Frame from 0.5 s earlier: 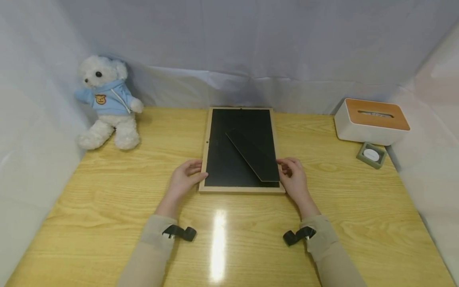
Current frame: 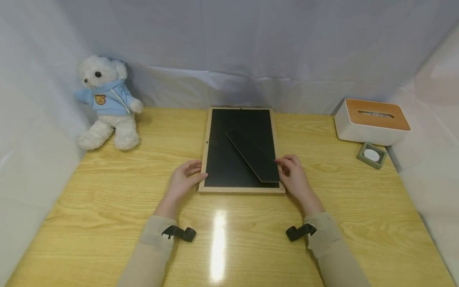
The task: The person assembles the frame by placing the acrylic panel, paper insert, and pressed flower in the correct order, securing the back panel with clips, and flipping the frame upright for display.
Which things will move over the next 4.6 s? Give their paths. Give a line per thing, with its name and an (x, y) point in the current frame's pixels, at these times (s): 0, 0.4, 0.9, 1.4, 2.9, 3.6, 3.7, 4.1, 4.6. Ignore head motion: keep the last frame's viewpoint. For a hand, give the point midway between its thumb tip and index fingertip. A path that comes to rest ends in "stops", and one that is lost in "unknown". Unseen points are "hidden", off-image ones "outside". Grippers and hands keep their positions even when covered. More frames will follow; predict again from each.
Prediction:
left hand: (200, 166) (198, 161) (205, 145) (205, 144) (210, 145) (237, 178) (234, 178) stops
right hand: (269, 165) (270, 165) (271, 165) (271, 162) (271, 162) (272, 163) (271, 166) (264, 178) (262, 176)

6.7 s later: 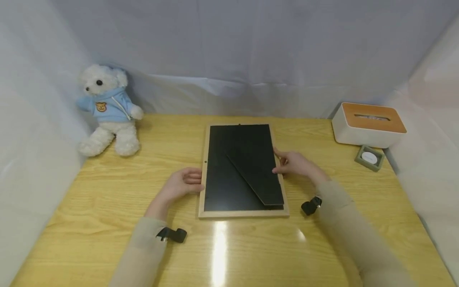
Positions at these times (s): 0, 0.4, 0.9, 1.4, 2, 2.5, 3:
wooden picture frame with black back: (242, 167) (250, 188) stops
left hand: (199, 178) (204, 180) (204, 179) (205, 177) (205, 175) (203, 171) (204, 168)
right hand: (266, 159) (266, 154) (259, 147) (256, 145) (258, 146) (264, 145) (262, 146)

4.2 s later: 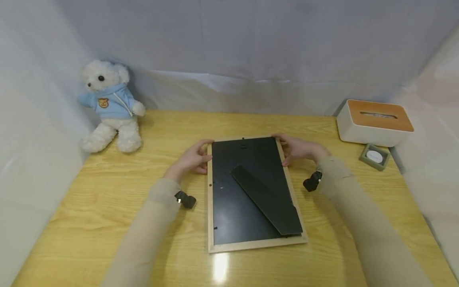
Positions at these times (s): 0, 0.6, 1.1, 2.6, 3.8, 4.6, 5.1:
wooden picture frame with black back: hidden (251, 190) (250, 190) (251, 192) (252, 184) (253, 150) (253, 142)

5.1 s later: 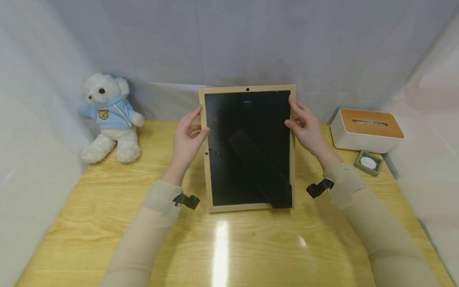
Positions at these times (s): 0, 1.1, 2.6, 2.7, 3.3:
wooden picture frame with black back: (249, 149) (244, 138) (264, 126) (266, 126) (273, 123)
left hand: (200, 119) (192, 110) (263, 136) (266, 137) (282, 142)
right hand: (279, 110) (277, 96) (259, 105) (262, 105) (282, 98)

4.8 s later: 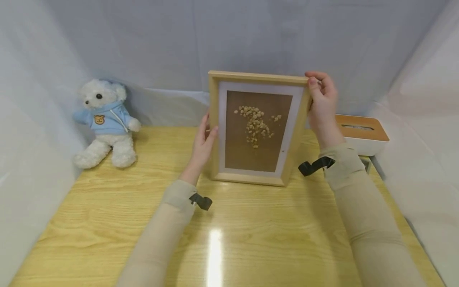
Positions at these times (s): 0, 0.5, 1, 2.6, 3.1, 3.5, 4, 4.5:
wooden picture frame with black back: (255, 131) (255, 134) (255, 134) (252, 139) (251, 141) (256, 134) (253, 140) (253, 139)
left hand: (208, 121) (206, 121) (209, 129) (209, 135) stops
right hand: (301, 77) (295, 82) (290, 103) (274, 155) (277, 161) unknown

